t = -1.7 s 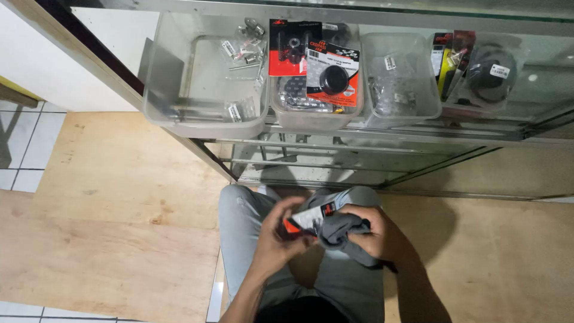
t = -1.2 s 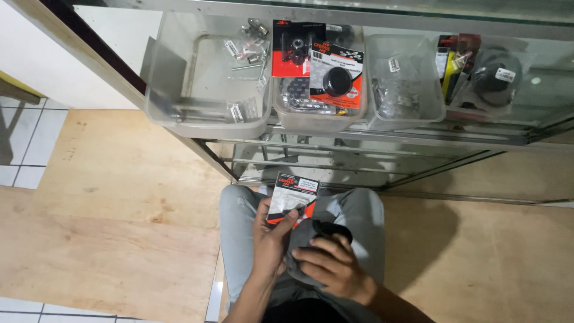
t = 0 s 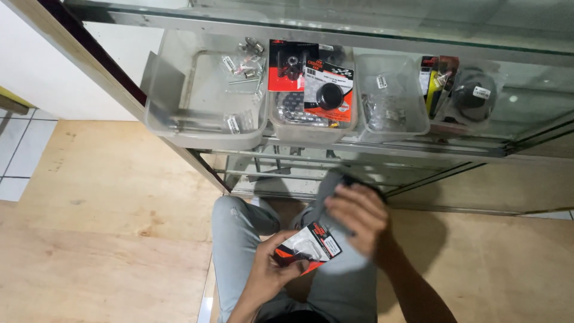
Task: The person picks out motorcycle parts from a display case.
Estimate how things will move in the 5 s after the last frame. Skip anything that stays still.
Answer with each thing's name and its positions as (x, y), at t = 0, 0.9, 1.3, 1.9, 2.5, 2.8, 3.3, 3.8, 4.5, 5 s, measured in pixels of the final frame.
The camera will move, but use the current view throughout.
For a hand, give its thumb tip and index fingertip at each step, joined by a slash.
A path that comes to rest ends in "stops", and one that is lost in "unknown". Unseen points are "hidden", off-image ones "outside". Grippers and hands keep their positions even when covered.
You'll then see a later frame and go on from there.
gray cleaning cloth: (335, 197) (324, 228) (339, 237) (340, 219) (320, 206) (333, 219) (319, 234) (314, 221) (318, 219) (307, 222)
orange and white carded spring pack: (307, 249) (290, 220) (284, 218) (295, 217) (302, 213) (300, 203) (294, 201) (300, 211) (318, 237) (316, 88)
left hand: (306, 263)/(304, 238) (293, 236)/(286, 207) (294, 231)/(288, 213) (271, 210)/(292, 191) (294, 199)/(311, 190) (283, 182)/(306, 174) (266, 188)/(294, 171) (290, 198)/(316, 195) (304, 222)/(304, 206) (311, 89)/(295, 54)
right hand: (337, 220)/(332, 213) (322, 253)/(318, 244) (342, 248)/(344, 232) (334, 243)/(337, 227) (331, 233)/(315, 216) (324, 240)/(323, 230) (324, 253)/(317, 231) (317, 244)/(306, 229) (311, 224)/(316, 213) (314, 213)/(314, 205)

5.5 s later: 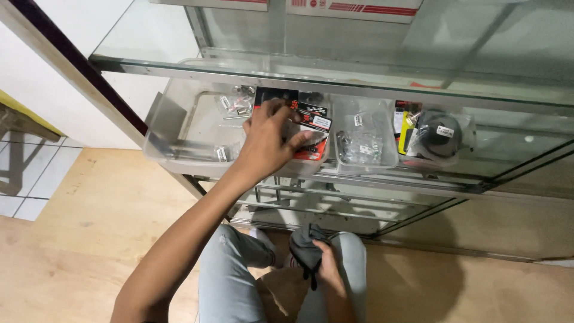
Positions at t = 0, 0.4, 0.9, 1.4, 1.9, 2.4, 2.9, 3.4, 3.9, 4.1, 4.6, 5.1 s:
gray cleaning cloth: (307, 249) (309, 250) (317, 249) (319, 250) (322, 250) (323, 250) (298, 253) (341, 214) (328, 214) (281, 244) (319, 249) (287, 260)
orange and white carded spring pack: (307, 133) (318, 135) stops
flat white packet with gray back: (246, 139) (246, 139) (246, 139) (246, 142) (234, 119) (203, 142) (272, 218) (282, 228) (292, 232) (300, 219) (287, 230) (259, 222)
left hand: (308, 137)/(295, 121) (227, 131)/(222, 122) (233, 144)/(234, 135) (244, 159)/(245, 126) (242, 127)/(231, 112) (199, 141)/(205, 142) (264, 227)/(271, 205) (271, 234)/(281, 212) (286, 252)/(291, 218) (283, 243)/(290, 216) (280, 239)/(288, 221) (260, 210)/(267, 187)
right hand: (315, 241)/(310, 238) (316, 247)/(316, 240) (325, 240)/(319, 238) (325, 240)/(321, 238) (328, 240)/(325, 238) (330, 246)/(329, 239) (295, 276)/(301, 263) (348, 222)/(349, 207) (332, 217)/(332, 203) (280, 257)/(274, 249) (325, 256)/(324, 212) (280, 266)/(277, 247)

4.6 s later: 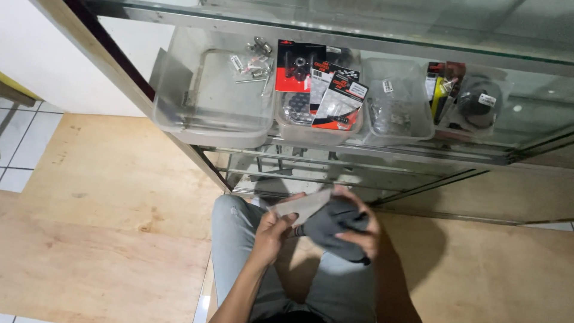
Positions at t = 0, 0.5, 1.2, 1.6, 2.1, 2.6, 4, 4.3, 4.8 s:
gray cleaning cloth: (335, 226) (305, 240) (342, 186) (333, 192) (327, 198) (312, 218) (306, 243) (330, 206) (319, 216)
flat white packet with gray back: (301, 208) (278, 202) (306, 230) (306, 236) (307, 226) (304, 229) (290, 225) (307, 239) (284, 120)
left hand: (292, 217)/(298, 197) (274, 189)/(278, 163) (290, 202)/(317, 199) (292, 209)/(320, 206) (290, 204)/(317, 203) (291, 205)/(316, 203) (284, 203)/(307, 203) (295, 215)/(317, 213) (282, 124)/(267, 109)
right hand: (341, 233)/(340, 189) (297, 246)/(296, 228) (332, 196)/(335, 183) (338, 204)/(333, 192) (329, 210)/(325, 202) (308, 234)/(307, 226) (308, 262)/(302, 249) (327, 217)/(330, 206) (334, 214)/(325, 200)

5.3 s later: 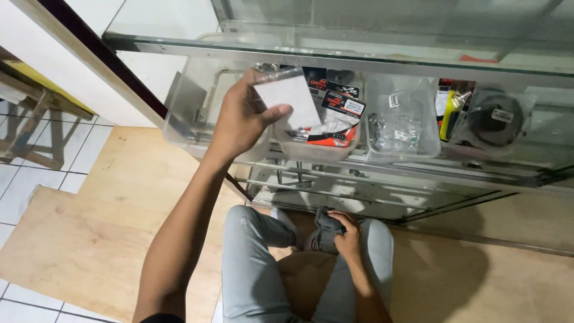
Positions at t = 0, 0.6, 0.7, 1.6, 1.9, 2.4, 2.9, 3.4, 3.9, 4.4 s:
gray cleaning cloth: (326, 230) (329, 228) (328, 229) (333, 227) (335, 225) (329, 250) (321, 252) (321, 265) (319, 255) (319, 243)
flat white packet with gray back: (287, 100) (302, 133) (303, 142) stops
long silver metal pins: hidden hidden hidden (268, 94) (237, 85) (304, 216) (304, 259) hidden hidden hidden
left hand: (291, 112)/(276, 93) (292, 134)/(294, 118) (291, 138)/(296, 123) (254, 97)/(257, 95) (223, 102)/(224, 98) (297, 228)/(305, 239) (312, 262)/(318, 270) (309, 251)/(318, 263) (317, 248)/(318, 255) (309, 244)/(318, 249)
right hand: (341, 231)/(331, 213) (341, 228)/(333, 210) (341, 228)/(333, 211) (342, 225)/(336, 209) (343, 221)/(338, 208) (350, 272)/(348, 257) (325, 272)/(320, 266) (320, 284)/(318, 284) (314, 271)/(318, 265) (313, 264)/(309, 261)

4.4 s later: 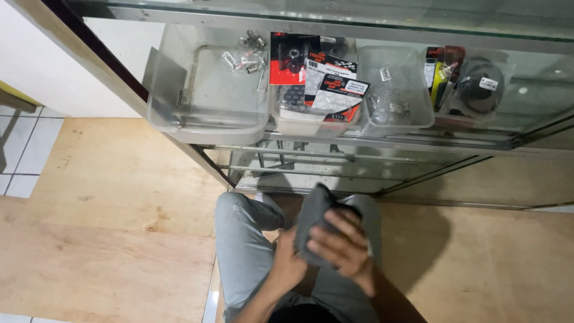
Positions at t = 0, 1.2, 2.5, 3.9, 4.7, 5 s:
gray cleaning cloth: (317, 223) (345, 197) (358, 198) (352, 191) (335, 224) (340, 227)
long silver metal pins: hidden (323, 238) (312, 230) (317, 239) (316, 250) (311, 235)
left hand: (309, 225)/(317, 229) (312, 248)/(315, 264) (307, 240)/(308, 254) (311, 248)/(312, 253) (305, 249)/(310, 265) (301, 244)/(301, 257)
right hand: (313, 244)/(311, 241) (330, 211)/(347, 203) (352, 206)/(369, 200) (346, 206)/(347, 198) (328, 245)/(337, 236) (343, 235)/(349, 228)

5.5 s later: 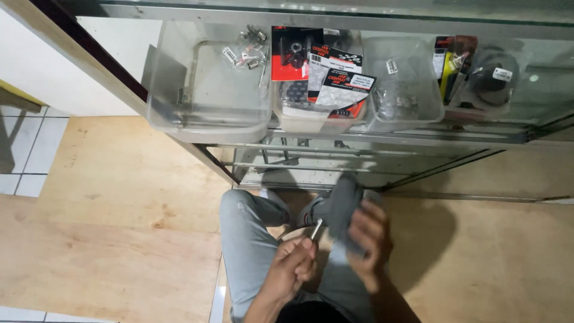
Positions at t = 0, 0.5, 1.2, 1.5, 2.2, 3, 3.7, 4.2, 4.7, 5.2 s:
gray cleaning cloth: (344, 210) (332, 225) (328, 233) (355, 202) (327, 244) (334, 228) (330, 223) (345, 206) (344, 203) (349, 192)
long silver metal pins: (316, 232) (309, 231) (305, 237) (303, 239) (307, 234) (312, 228) (314, 253) (329, 255) (320, 239) (322, 241)
left hand: (309, 246)/(311, 260) (308, 243)/(314, 247) (315, 257)/(311, 253) (302, 250)/(305, 259) (308, 252)/(316, 265) (313, 244)/(313, 255) (316, 253)/(315, 250) (317, 264)/(316, 284) (309, 246)/(308, 264) (319, 253)/(317, 265)
right hand: (342, 219)/(357, 213) (331, 247)/(340, 234) (319, 253)/(321, 244) (352, 214)/(357, 208) (319, 269)/(327, 259) (329, 251)/(337, 242) (322, 232)/(334, 224) (346, 222)/(347, 212) (343, 213)/(347, 205) (353, 204)/(354, 190)

